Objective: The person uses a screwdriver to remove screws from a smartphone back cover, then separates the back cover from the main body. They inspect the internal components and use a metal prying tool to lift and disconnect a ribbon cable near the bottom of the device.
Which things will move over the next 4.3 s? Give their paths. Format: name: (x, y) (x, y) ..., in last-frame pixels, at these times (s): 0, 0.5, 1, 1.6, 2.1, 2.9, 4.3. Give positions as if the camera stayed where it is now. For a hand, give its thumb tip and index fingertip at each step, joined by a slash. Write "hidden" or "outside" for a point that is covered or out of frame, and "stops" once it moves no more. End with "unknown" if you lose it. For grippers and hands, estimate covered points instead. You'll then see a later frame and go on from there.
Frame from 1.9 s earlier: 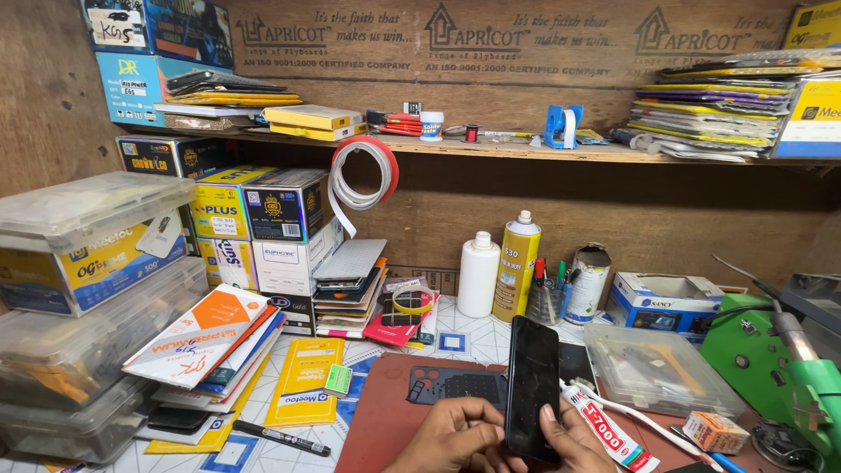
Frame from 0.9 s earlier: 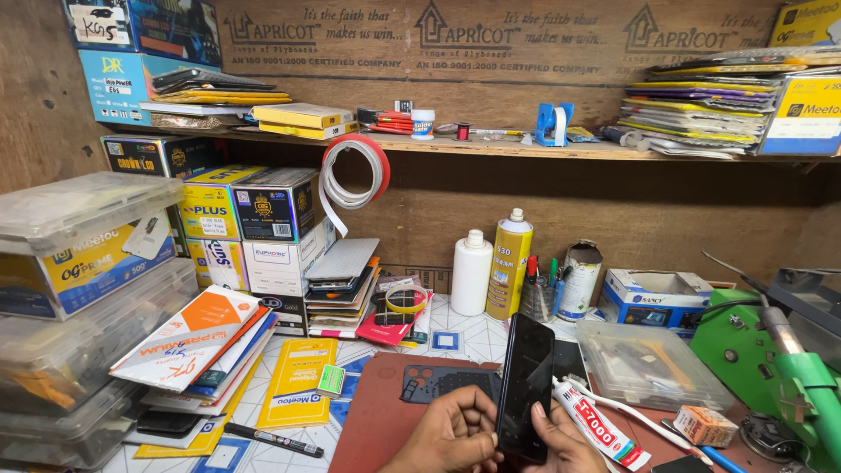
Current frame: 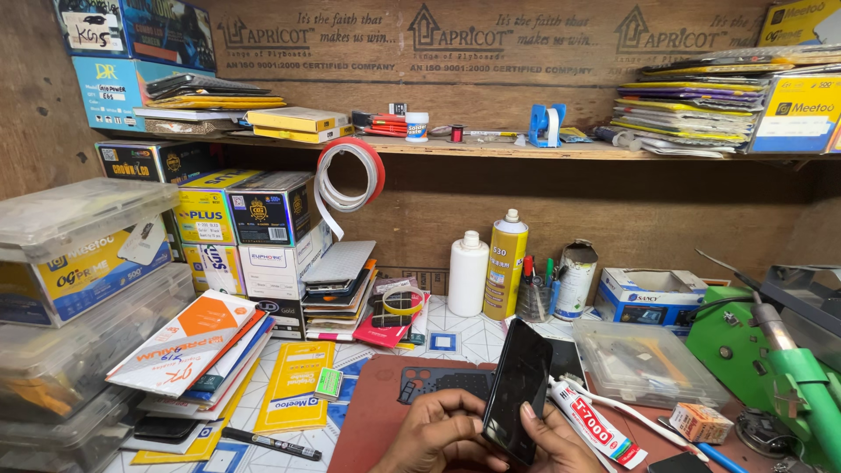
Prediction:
black smartphone body: (518, 390) (521, 389) (524, 388) (542, 400) (521, 396) (513, 390) (498, 398)
left hand: (477, 422)/(490, 415) (479, 423)/(491, 419) (481, 424)/(493, 414) (477, 416)/(490, 398) (460, 404)/(474, 390) (445, 401)/(456, 358) (442, 387)/(444, 352)
right hand: (532, 406)/(510, 397) (534, 405)/(513, 398) (532, 406)/(515, 400) (519, 411)/(512, 387) (558, 393)/(542, 379) (533, 403)/(528, 395) (537, 400)/(508, 392)

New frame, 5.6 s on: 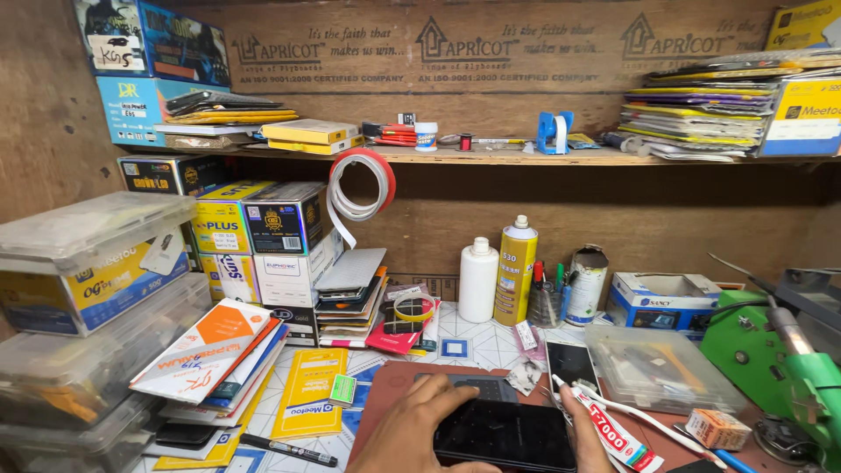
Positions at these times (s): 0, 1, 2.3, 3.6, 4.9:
black smartphone body: (505, 435) (483, 418) (481, 427) (479, 447) (511, 412)
left hand: outside/(466, 396) (485, 451)/(439, 396) (482, 458)/(442, 409) (466, 468)/(461, 432) (484, 401)/(511, 422)
right hand: (565, 386)/(534, 393) (523, 426)/(528, 384) (558, 415)/(537, 404) (557, 424)/(551, 417) (499, 427)/(530, 368)

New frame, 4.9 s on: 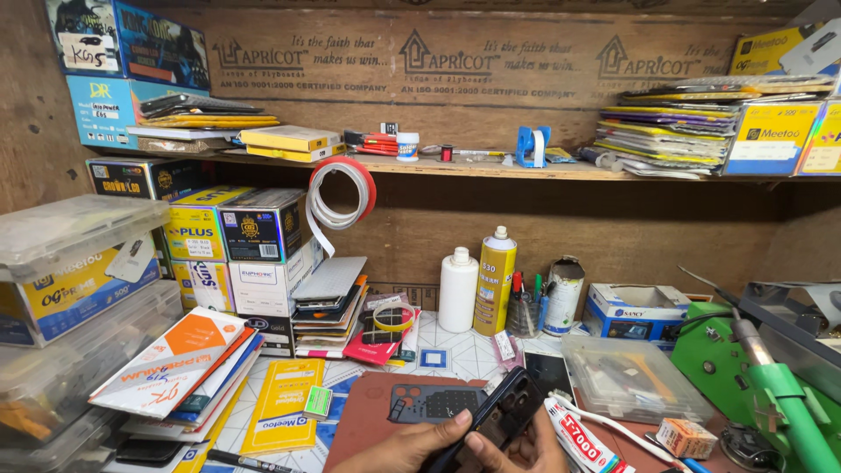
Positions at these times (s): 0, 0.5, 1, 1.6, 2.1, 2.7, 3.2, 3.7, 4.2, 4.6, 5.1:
black smartphone body: (489, 423) (490, 405) (466, 401) (459, 406) (476, 408) (487, 412) (499, 413) (452, 410) (396, 386) (427, 397) (411, 387)
black phone back frame: (499, 420) (494, 405) (471, 401) (475, 394) (492, 407) (508, 402) (506, 404) (515, 405) (465, 382) (466, 390) (466, 401)
small silver cover piece: hidden hidden hidden hidden hidden hidden hidden hidden (386, 435) (404, 453) (396, 438)
left hand: (462, 411)/(489, 433) (466, 420)/(478, 420) (457, 420)/(458, 400) (451, 420)/(449, 373) (460, 428)/(471, 392) (469, 432)/(485, 403) (475, 444)/(492, 413) (428, 395)/(471, 407) (360, 377)/(402, 363) (394, 381)/(444, 375) (376, 373)/(420, 364)
right hand: (477, 438)/(509, 378) (469, 449)/(498, 388) (471, 458)/(484, 399) (489, 443)/(481, 414) (484, 452)/(508, 382) (503, 454)/(500, 399) (526, 452)/(517, 410) (515, 427)/(536, 389) (460, 415)/(453, 379) (464, 439)/(436, 362) (465, 444)/(466, 370)

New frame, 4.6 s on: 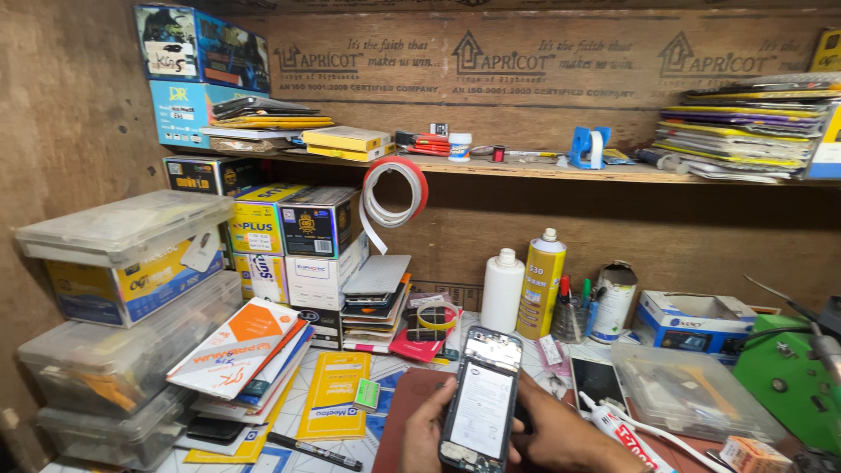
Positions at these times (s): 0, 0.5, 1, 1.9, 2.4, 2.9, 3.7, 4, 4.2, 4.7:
black smartphone body: (481, 399) (464, 388) (442, 383) (447, 384) (457, 386) (481, 400) stops
black phone back frame: (519, 395) (519, 406) (519, 393) (532, 386) (528, 392) (528, 400) (536, 402) stops
small silver cover piece: (459, 453) (449, 438) (439, 431) (442, 434) (449, 439) (465, 454) stops
left hand: (448, 382)/(498, 378) (430, 372)/(473, 366) (408, 375)/(449, 364) (411, 376)/(443, 364) (424, 374)/(456, 360) (447, 383)/(483, 375) stops
right hand: (516, 444)/(487, 365) (518, 450)/(518, 375) (527, 414)/(533, 361) (579, 377)/(544, 388) (572, 395)/(528, 396) (567, 403)/(527, 404) (571, 410)/(529, 404) (572, 414)/(530, 407) stops

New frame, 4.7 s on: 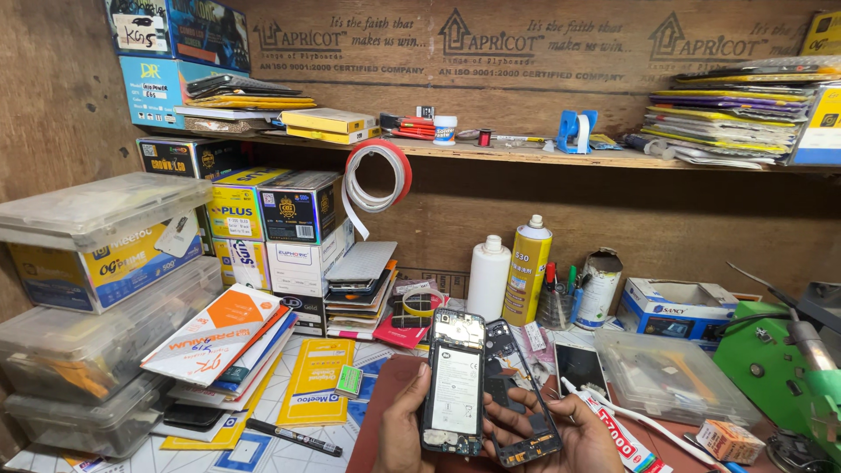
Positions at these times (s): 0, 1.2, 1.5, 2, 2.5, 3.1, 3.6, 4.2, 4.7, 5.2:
black smartphone body: (455, 381) (452, 381) (449, 381) (449, 382) (450, 383) (450, 382) (418, 371) (452, 384) (462, 377) (465, 371)
black phone back frame: (516, 393) (519, 398) (518, 398) (518, 400) (520, 401) (519, 400) (538, 364) (509, 402) (504, 390) (504, 390)
small silver cover piece: (440, 438) (434, 437) (430, 437) (428, 438) (428, 439) (428, 438) (411, 422) (437, 440) (469, 433) (473, 429)
left hand: (420, 368)/(464, 363) (414, 367)/(466, 364) (411, 365)/(461, 361) (411, 364)/(462, 363) (411, 365)/(460, 363) (410, 364)/(462, 361) (378, 363)/(421, 342) (416, 371)/(454, 361) (436, 375)/(460, 359) (441, 378)/(463, 357)
right hand: (551, 401)/(510, 395) (556, 407)/(516, 401) (557, 409)/(515, 398) (557, 410)/(516, 399) (558, 411)/(516, 401) (559, 411)/(518, 401) (554, 390)/(561, 372) (486, 422)/(503, 373) (487, 432)/(491, 417) (485, 437)/(493, 423)

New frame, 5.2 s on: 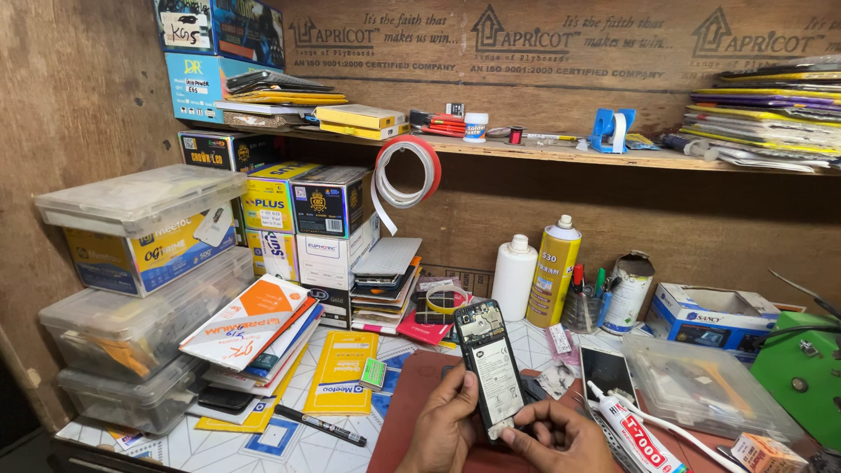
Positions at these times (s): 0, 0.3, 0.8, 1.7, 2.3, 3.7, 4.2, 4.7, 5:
black smartphone body: (491, 369) (492, 370) (497, 372) (489, 370) (483, 366) (470, 361) (486, 372) (504, 380) (503, 378)
small silver cover piece: (499, 428) (500, 430) (507, 432) (499, 437) (501, 444) (507, 460) stops
left hand: (469, 374)/(492, 355) (473, 377)/(492, 357) (478, 379)/(499, 360) (465, 376)/(485, 356) (459, 372)/(479, 355) (441, 368)/(467, 349) (454, 370)/(488, 346) (472, 369)/(514, 362) (472, 369)/(510, 359)
right hand: (510, 437)/(518, 423) (513, 439)/(515, 434) (531, 430)/(551, 407) (513, 455)/(529, 416) (517, 458)/(531, 420) (502, 459)/(523, 412) (593, 432)/(606, 418) (626, 444)/(620, 430) (620, 462)/(625, 439)

